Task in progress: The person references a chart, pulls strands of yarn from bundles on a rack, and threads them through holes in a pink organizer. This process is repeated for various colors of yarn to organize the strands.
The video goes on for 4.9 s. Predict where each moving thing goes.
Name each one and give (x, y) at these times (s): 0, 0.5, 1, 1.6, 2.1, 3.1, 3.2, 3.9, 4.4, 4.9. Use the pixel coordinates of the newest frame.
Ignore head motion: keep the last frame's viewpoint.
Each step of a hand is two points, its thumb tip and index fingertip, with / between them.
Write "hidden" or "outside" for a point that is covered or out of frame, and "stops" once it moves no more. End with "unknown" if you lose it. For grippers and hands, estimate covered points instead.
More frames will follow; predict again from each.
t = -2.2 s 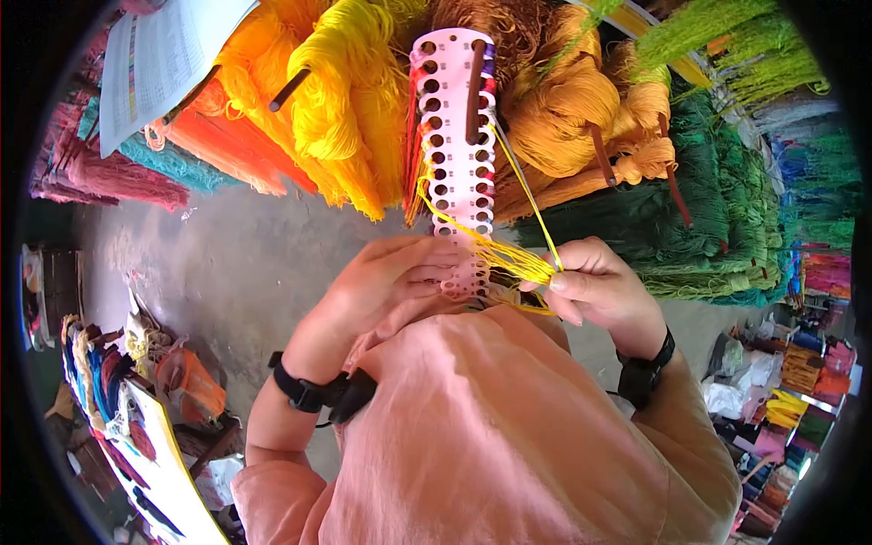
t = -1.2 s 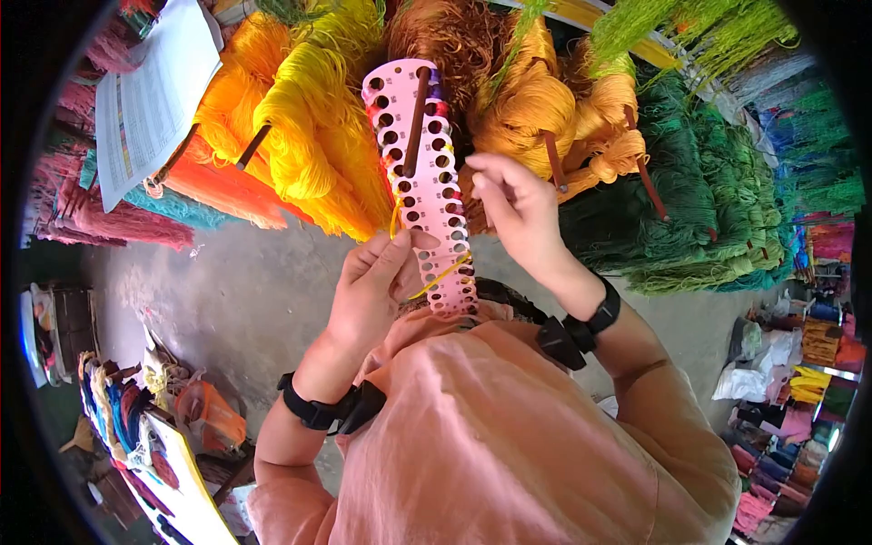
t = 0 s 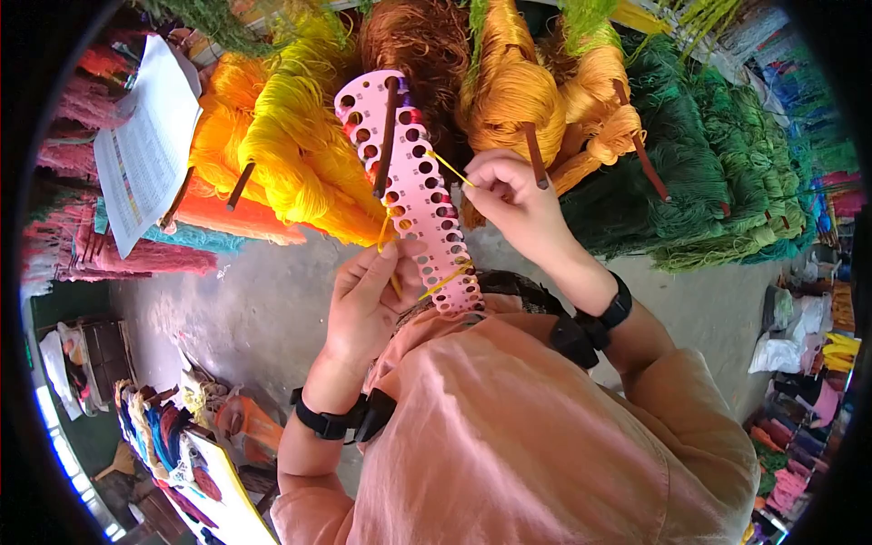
pink perforated yarn organizer: (413, 195) (413, 195) (413, 195) (413, 195) (411, 198) (452, 300) (423, 328) (378, 318) (366, 301) (365, 309)
printed paper color chart: (147, 143) (147, 143) (147, 143) (147, 143) (147, 143) (147, 133) (147, 131) (132, 241) (129, 248) (138, 233)
bright yellow yarn strands: (416, 293) (463, 207) (463, 237) (454, 232) (351, 269) (397, 293) (382, 319) (335, 353) (330, 326) (336, 351)
left hand: (384, 246)/(418, 245) (430, 224)/(461, 207) (446, 207)/(480, 208) (430, 203)/(464, 211) (339, 286)/(355, 307) (126, 227)/(139, 208) (127, 222)/(139, 206) (138, 365)/(145, 349) (144, 375)/(147, 357) (148, 362)/(146, 344)
right hand: (472, 190)/(471, 187) (477, 208)/(467, 207) (468, 262)/(448, 257) (470, 257)/(447, 250) (441, 235)/(434, 220) (496, 334)/(491, 300) (477, 363)/(485, 313) (430, 354)/(435, 327) (422, 342)/(411, 321) (423, 351)/(412, 335)

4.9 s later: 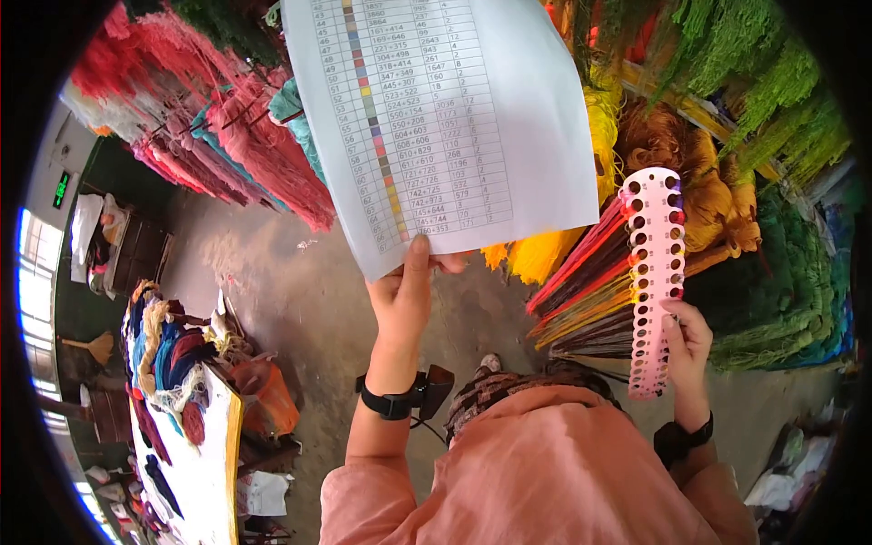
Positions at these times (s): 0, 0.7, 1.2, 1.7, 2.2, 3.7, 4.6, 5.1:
pink perforated yarn organizer: (655, 279) (714, 374) (760, 474) (749, 490) (798, 447) (845, 299) (787, 177) (736, 112)
printed paper color chart: (443, 129) (632, 244) (796, 418) (803, 434) (820, 397) (846, 259) (780, 164) (740, 128)
bright yellow yarn strands: (586, 316) (663, 377) hidden hidden hidden hidden hidden hidden
left hand: (418, 239)/(428, 221) (586, 384)/(600, 378) (754, 479)/(757, 473) (792, 444)/(794, 441) (815, 400)/(817, 396) (846, 279)/(845, 276) (794, 187)/(791, 187) (759, 146)/(756, 146)
right hand: (668, 320)/(666, 307) (712, 414)/(712, 403) (752, 500)/(756, 493) (774, 477)/(778, 470) (802, 452)/(805, 446) (852, 275)/(850, 274) (796, 172)/(795, 170) (748, 106)/(747, 106)

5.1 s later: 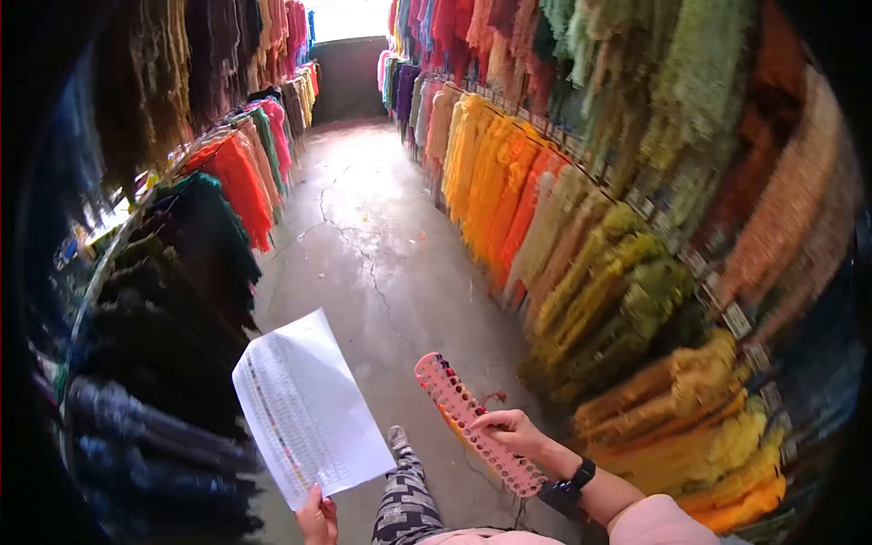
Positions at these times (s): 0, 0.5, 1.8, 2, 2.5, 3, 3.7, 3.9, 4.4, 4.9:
pink perforated yarn organizer: (477, 425) (446, 250) (519, 118) stops
printed paper color chart: (311, 409) (351, 176) (460, 91) stops
left hand: (316, 487)/(309, 476) (330, 202)/(328, 202) (444, 94)/(445, 98) (456, 95)/(463, 96) (468, 98)/(475, 102) (469, 117)/(476, 112) (467, 114)/(471, 112) (467, 114)/(471, 112) (460, 113)/(461, 113) (463, 116)/(465, 118)
right hand: (490, 432)/(476, 427) (442, 217)/(434, 213) (481, 82)/(483, 83) (453, 95)/(453, 95) (467, 120)/(474, 118) (476, 127)/(481, 130) (481, 124)/(488, 123) (482, 129)/(488, 129) (482, 116)/(478, 119) (479, 115)/(477, 118)

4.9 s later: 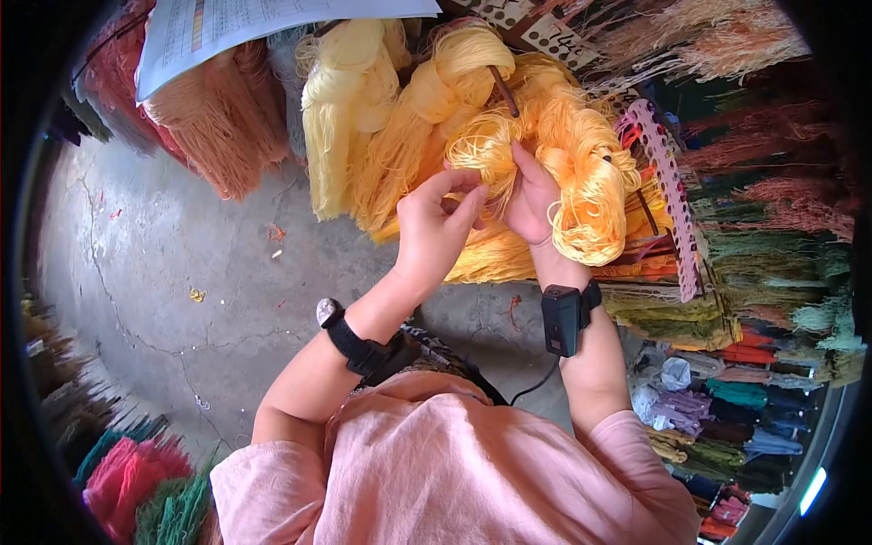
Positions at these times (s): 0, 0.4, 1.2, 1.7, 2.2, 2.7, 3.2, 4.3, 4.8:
pale golden yarn skein with loose loops: (484, 157) (482, 157) (486, 152) (476, 155) (451, 169) hidden hidden hidden hidden
pale golden yarn skein: hidden hidden hidden hidden hidden (390, 163) (408, 161) (384, 175) (379, 182)
left hand: (482, 191)/(478, 183) (462, 179)/(469, 180) (465, 174)/(466, 177) (453, 177)/(455, 181) (410, 153)/(396, 111) (430, 179)/(438, 164) (406, 159)/(396, 133) (382, 210)/(386, 205) (287, 290)/(287, 299)
right hand: (518, 141)/(480, 132) (515, 141)/(480, 131) (534, 164)/(509, 152) (514, 168)/(502, 155) (474, 175)/(485, 159) (429, 130)/(431, 111) (427, 132)/(425, 128) (401, 124)/(383, 128) (393, 123)/(388, 114)

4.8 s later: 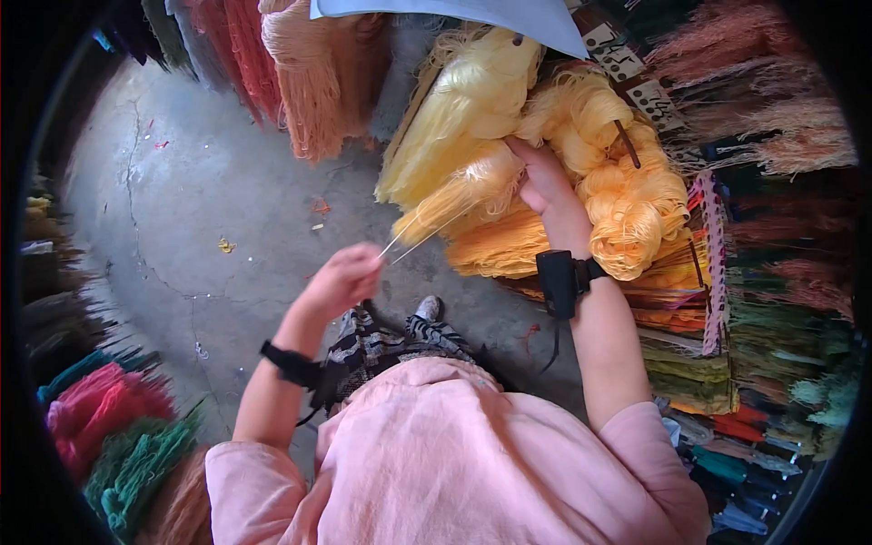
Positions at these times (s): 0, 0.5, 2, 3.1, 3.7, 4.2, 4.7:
pink perforated yarn organizer: (715, 259) (715, 259) (715, 259) (715, 259) (709, 274) (701, 296) (706, 313)
cream yarn strand: (406, 245) (295, 309) (552, 265) (721, 374) (731, 306) (730, 316) (736, 327)
left hand: (368, 259)/(364, 269) (155, 417)/(156, 420) (683, 254)/(651, 233) (718, 366)/(716, 360) (719, 331)/(715, 329) (709, 346)/(708, 339) (698, 365)/(700, 362)
right hand: (508, 136)/(501, 125) (504, 129)/(502, 118) (506, 280)/(496, 278) (727, 383)/(727, 379) (737, 310)/(735, 307) (732, 320)/(729, 318) (740, 328)/(737, 326)

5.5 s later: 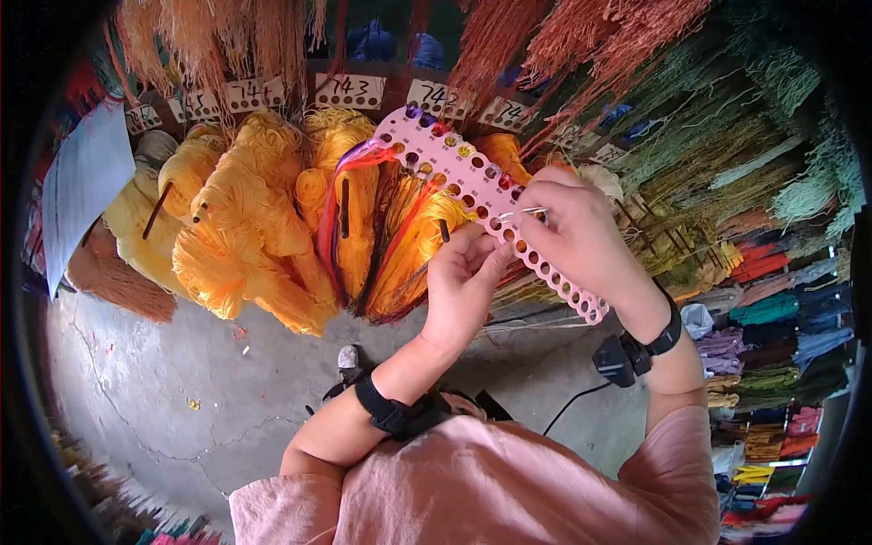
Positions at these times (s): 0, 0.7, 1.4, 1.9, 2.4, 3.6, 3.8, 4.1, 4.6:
pink perforated yarn organizer: (490, 202) (488, 200) (485, 194) (470, 171) (522, 197) (569, 513) outside outside (606, 531)
printed paper color chart: (86, 180) (86, 180) (86, 180) (86, 180) (86, 180) (46, 331) (127, 458) (422, 502) (610, 414)
bright yellow yarn strands: hidden hidden hidden hidden hidden (403, 487) (456, 543) (535, 534) hidden
cream yarn strand: (515, 214) (511, 217) (508, 247) (341, 344) (384, 293) (363, 464) (441, 542) hidden hidden
left hand: (505, 248)/(500, 227) (484, 236)/(490, 229) (510, 252)/(507, 253) (243, 406)/(252, 418) (55, 323)/(76, 303) unknown
right hand: (526, 216)/(529, 209) (515, 224)/(516, 219) (535, 245)/(536, 227) (531, 237)/(534, 165) (539, 246)/(540, 182) outside/(599, 496) outside/(603, 539) outside/(622, 533) (600, 539)/(627, 518)

